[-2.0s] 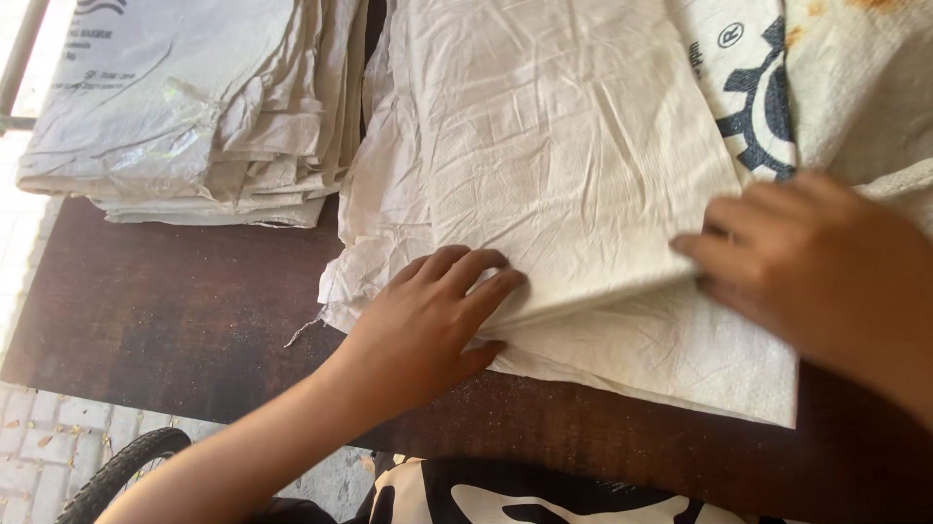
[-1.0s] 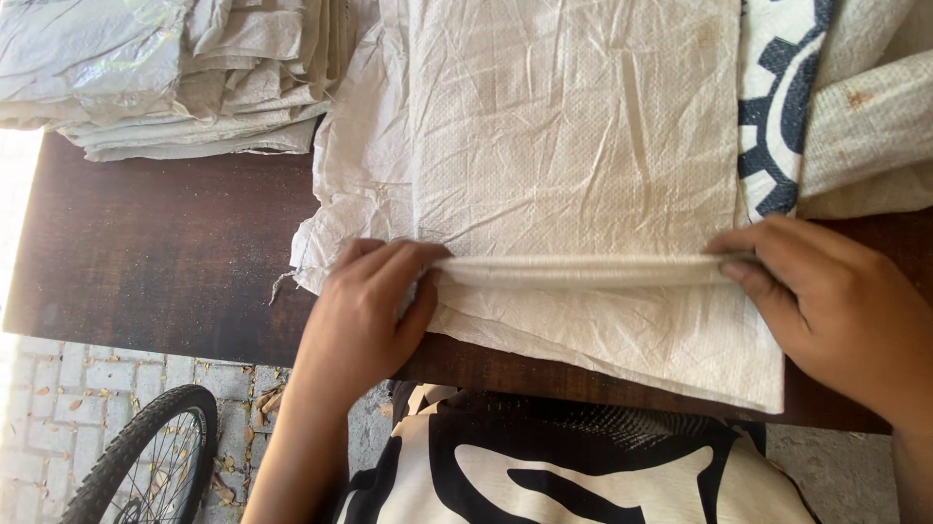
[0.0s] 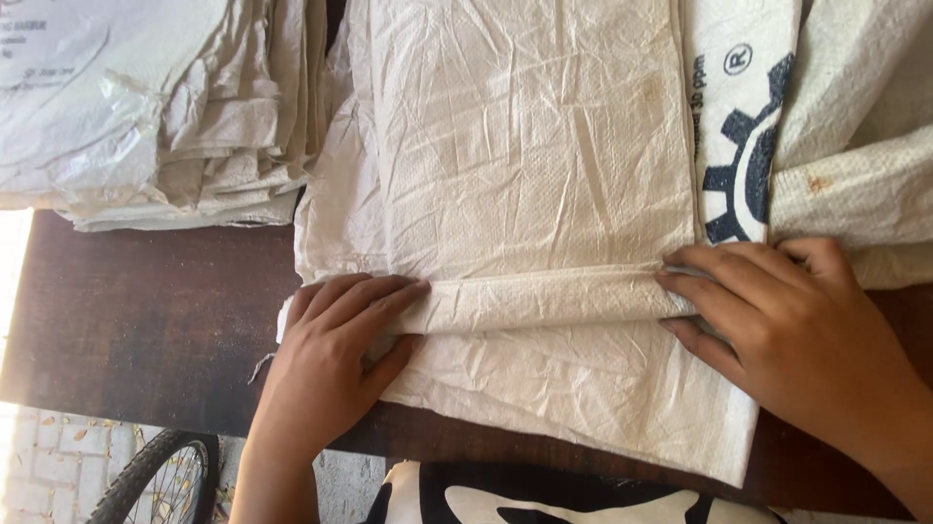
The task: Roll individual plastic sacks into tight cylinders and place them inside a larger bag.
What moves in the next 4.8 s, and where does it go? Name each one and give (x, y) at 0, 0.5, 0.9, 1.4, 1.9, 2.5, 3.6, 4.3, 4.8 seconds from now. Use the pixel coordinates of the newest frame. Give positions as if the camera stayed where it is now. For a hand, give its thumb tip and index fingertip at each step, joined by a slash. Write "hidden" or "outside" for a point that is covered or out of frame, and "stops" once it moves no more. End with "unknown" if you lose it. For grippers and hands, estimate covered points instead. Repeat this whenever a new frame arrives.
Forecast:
folded white woven plastic sack: (534, 172) (544, 166) (557, 181) (531, 169) (526, 165) (542, 154) (535, 153) (531, 162) (523, 122)
left hand: (415, 339)/(419, 285) (420, 334)/(417, 281) (413, 329)/(423, 283) (404, 346)/(417, 299) (407, 349)/(413, 316) (414, 349)/(424, 307) (397, 272)/(413, 249) (424, 336)/(445, 281) (420, 256)/(449, 222)
right hand: (677, 340)/(673, 286) (683, 332)/(671, 274) (694, 325)/(681, 269) (681, 342)/(674, 281) (688, 346)/(671, 291) (695, 338)/(676, 283) (667, 315)/(645, 258) (681, 323)/(646, 274) (661, 301)/(614, 249)

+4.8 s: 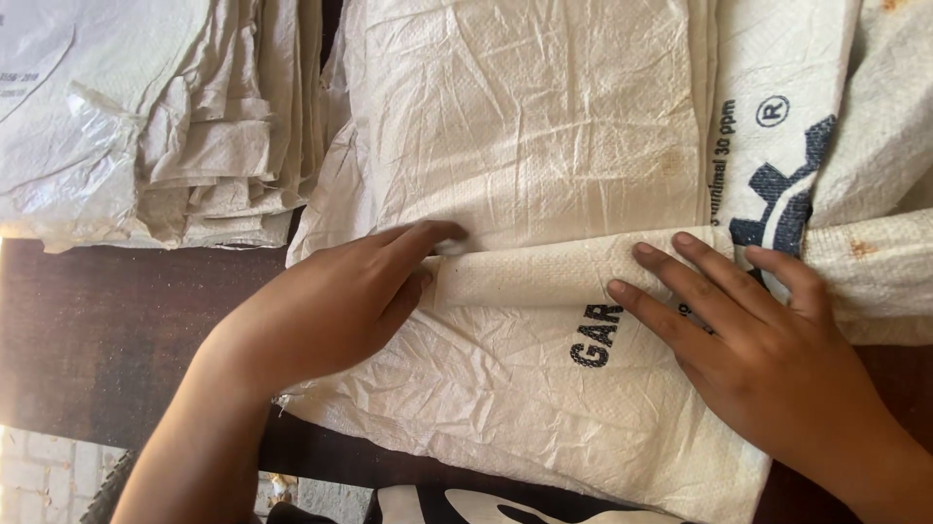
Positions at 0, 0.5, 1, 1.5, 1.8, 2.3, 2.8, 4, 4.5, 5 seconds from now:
folded white woven plastic sack: (536, 157) (540, 141) (533, 113) (541, 165) (569, 228) (551, 222) (557, 221) (543, 221) (544, 199) (537, 210)
left hand: (429, 288)/(459, 253) (446, 297)/(480, 246) (412, 260)/(463, 200) (432, 323)/(470, 282) (434, 385)/(479, 332) (418, 352)/(481, 297) (429, 345)/(476, 301) (417, 352)/(444, 304) (463, 403)/(481, 370) (424, 329)/(475, 295)
right hand: (667, 340)/(622, 286) (651, 293)/(619, 238) (649, 287)/(603, 237) (667, 342)/(631, 280) (669, 404)/(638, 339) (649, 377)/(613, 324) (651, 380)/(612, 326) (642, 387)/(616, 327) (647, 302)/(606, 258) (624, 350)/(612, 263)

